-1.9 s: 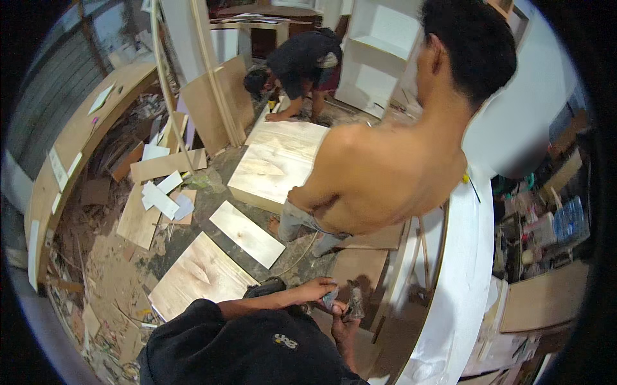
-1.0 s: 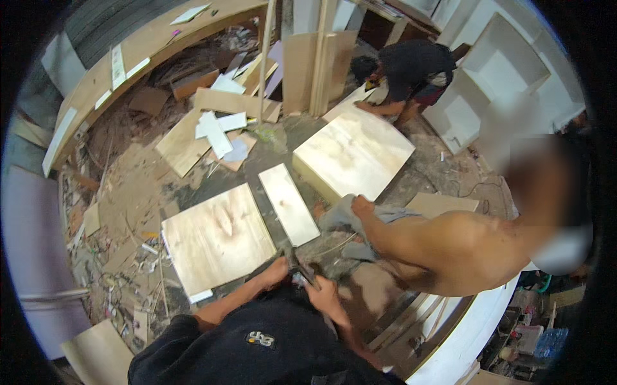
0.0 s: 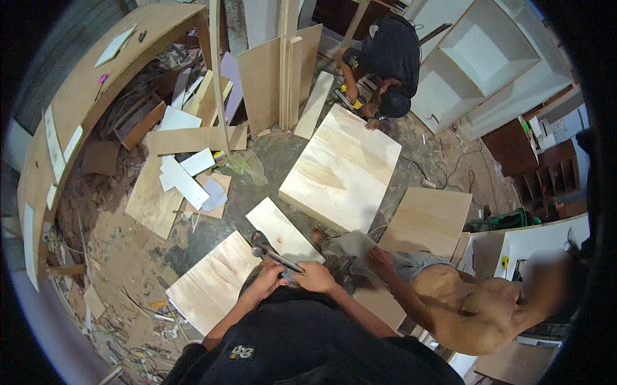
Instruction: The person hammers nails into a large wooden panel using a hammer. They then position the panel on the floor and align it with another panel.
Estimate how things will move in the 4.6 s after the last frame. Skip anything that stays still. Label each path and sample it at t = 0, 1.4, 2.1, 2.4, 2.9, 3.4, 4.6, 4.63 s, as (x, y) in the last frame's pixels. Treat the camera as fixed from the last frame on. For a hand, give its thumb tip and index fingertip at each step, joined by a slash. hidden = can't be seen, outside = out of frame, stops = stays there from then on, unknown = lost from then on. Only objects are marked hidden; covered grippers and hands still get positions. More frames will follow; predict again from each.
claw hammer with steel handle: (281, 261) (239, 115) (264, 97) (261, 92) (260, 87) (263, 92) stops
left hand: (285, 266)/(288, 265) (234, 126)/(240, 131) (271, 103)/(269, 112) (268, 101)/(265, 107) (267, 97)/(266, 103) (272, 101)/(271, 105) (265, 108)/(264, 114) (266, 109)/(265, 115)
right hand: (291, 275)/(299, 272) (243, 119)/(243, 118) (259, 102)/(267, 104) (255, 99)/(263, 102) (257, 94)/(264, 92) (259, 98)/(266, 101) (254, 102)/(263, 105) (255, 102)/(263, 105)

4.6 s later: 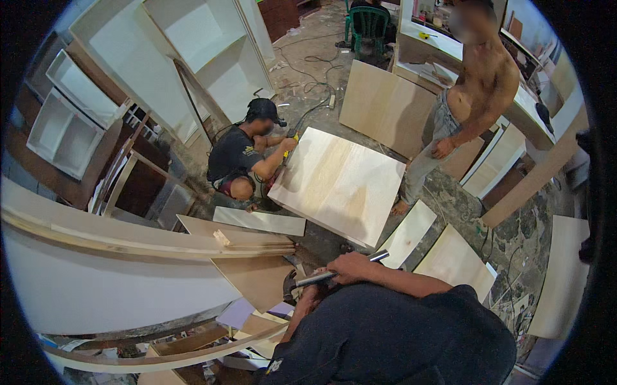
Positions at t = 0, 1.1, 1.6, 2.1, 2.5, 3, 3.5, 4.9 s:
claw hammer with steel handle: (323, 276) (301, 206) (308, 195) (333, 190) (365, 221) (389, 256) (378, 241) (278, 151)
small plastic bag of nails: hidden (301, 214) (306, 206) (289, 203) (270, 190) (306, 207) (249, 180) (247, 122)
left hand: (321, 270)/(326, 270) (293, 209)/(308, 208) (309, 198)/(316, 199) (297, 197)/(304, 199) (272, 184)/(278, 183) (304, 199)/(309, 199) (248, 175)/(253, 174) (255, 118)/(259, 122)
right hand: (336, 281)/(334, 272) (316, 205)/(311, 201) (320, 195)/(320, 190) (339, 202)/(343, 203) (365, 235)/(370, 232) (393, 268)/(400, 267) (380, 255)/(384, 258) (262, 158)/(263, 164)

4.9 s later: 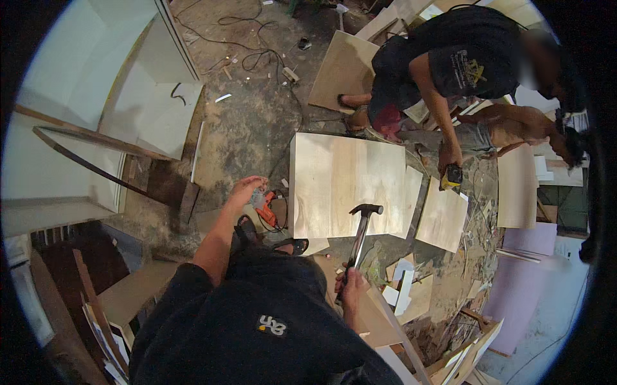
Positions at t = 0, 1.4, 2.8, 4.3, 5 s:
claw hammer with steel handle: (359, 243) (311, 164) (305, 152) stops
small plastic bag of nails: (257, 197) (249, 166) stops
small nail with blue collar: hidden (284, 135) (299, 133) stops
left hand: (261, 180)/(265, 181) (282, 139)/(283, 137) (296, 134)/(297, 135) (301, 155)/(295, 142) (300, 155)/(296, 144)
right hand: (352, 265)/(344, 263) (301, 175)/(302, 177) (301, 165)/(305, 167) stops

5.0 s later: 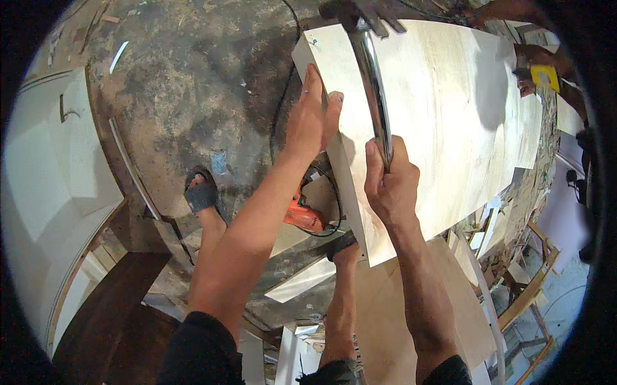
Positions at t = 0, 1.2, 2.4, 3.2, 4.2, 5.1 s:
claw hammer with steel handle: (373, 91) (388, 235) (372, 185) (361, 184) (367, 178) (316, 283)
small nail with blue collar: hidden (292, 128) (345, 132) stops
left hand: (338, 95)/(312, 65) (287, 131)/(287, 123) (330, 128)/(335, 121) (329, 131)/(338, 123) (345, 160)/(330, 131) (214, 166)/(215, 166)
right hand: (371, 147)/(378, 147) (365, 276)/(361, 272) (370, 234)/(370, 227) (365, 226)/(371, 222) (367, 226)/(371, 222) (312, 309)/(314, 312)

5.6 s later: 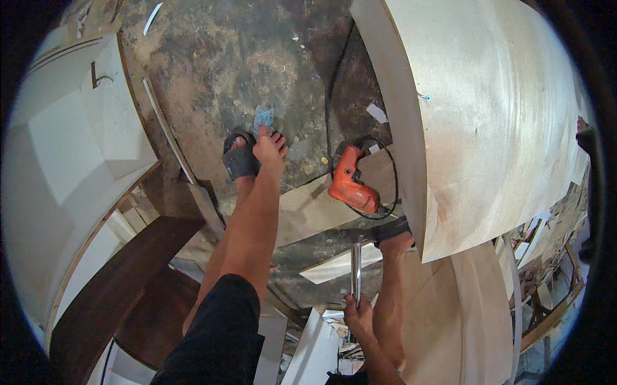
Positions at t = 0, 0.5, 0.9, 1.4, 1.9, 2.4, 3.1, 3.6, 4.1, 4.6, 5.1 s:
claw hammer with steel handle: (356, 271) (360, 268) (356, 272) (354, 278) (323, 287) (360, 296) (396, 276) (417, 243) (427, 233) (427, 237) (429, 233)
small nail with blue collar: hidden hidden hidden hidden (373, 175) (422, 215) (433, 206) (432, 198) (438, 191) stops
left hand: (268, 128)/(270, 131) (253, 126)/(251, 121) (248, 123)/(244, 120) (237, 148)/(235, 146) (351, 164)/(357, 155) (408, 196)/(406, 184) (416, 185)/(425, 173) (420, 174)/(426, 168) (421, 168)/(426, 165) stops
right hand: (349, 297)/(349, 299) (350, 293)/(348, 301) (346, 293)/(346, 300) (344, 292)/(339, 296) (317, 301)/(307, 305) (345, 308)/(344, 303) (372, 306)/(371, 299) (392, 273)/(388, 268) (403, 268)/(399, 265) (407, 268)/(401, 268) (408, 266)/(404, 267)

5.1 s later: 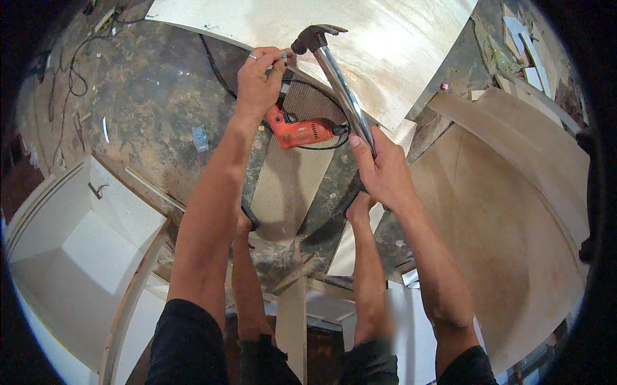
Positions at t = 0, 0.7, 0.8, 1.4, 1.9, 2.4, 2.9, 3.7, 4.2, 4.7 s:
claw hammer with steel handle: (341, 92) (341, 94) (339, 92) (342, 97) (344, 104) (343, 104) (360, 197) (338, 236) (335, 235) (326, 242)
left hand: (285, 60)/(285, 53) (285, 60)/(286, 54) (286, 62)/(286, 55) (288, 69)/(291, 56) (289, 66)/(291, 56) (287, 70)/(289, 56) (251, 148)/(245, 139) (200, 143)/(201, 143) (206, 147)/(202, 147) (189, 157)/(187, 160)
right hand: (354, 139)/(364, 148) (354, 138)/(363, 148) (354, 141)/(364, 145) (354, 148)/(364, 143) (356, 149)/(365, 150) (353, 148)/(365, 145) (358, 237)/(358, 232) (335, 261)/(338, 269) (333, 262)/(335, 269) (323, 259)/(327, 265)

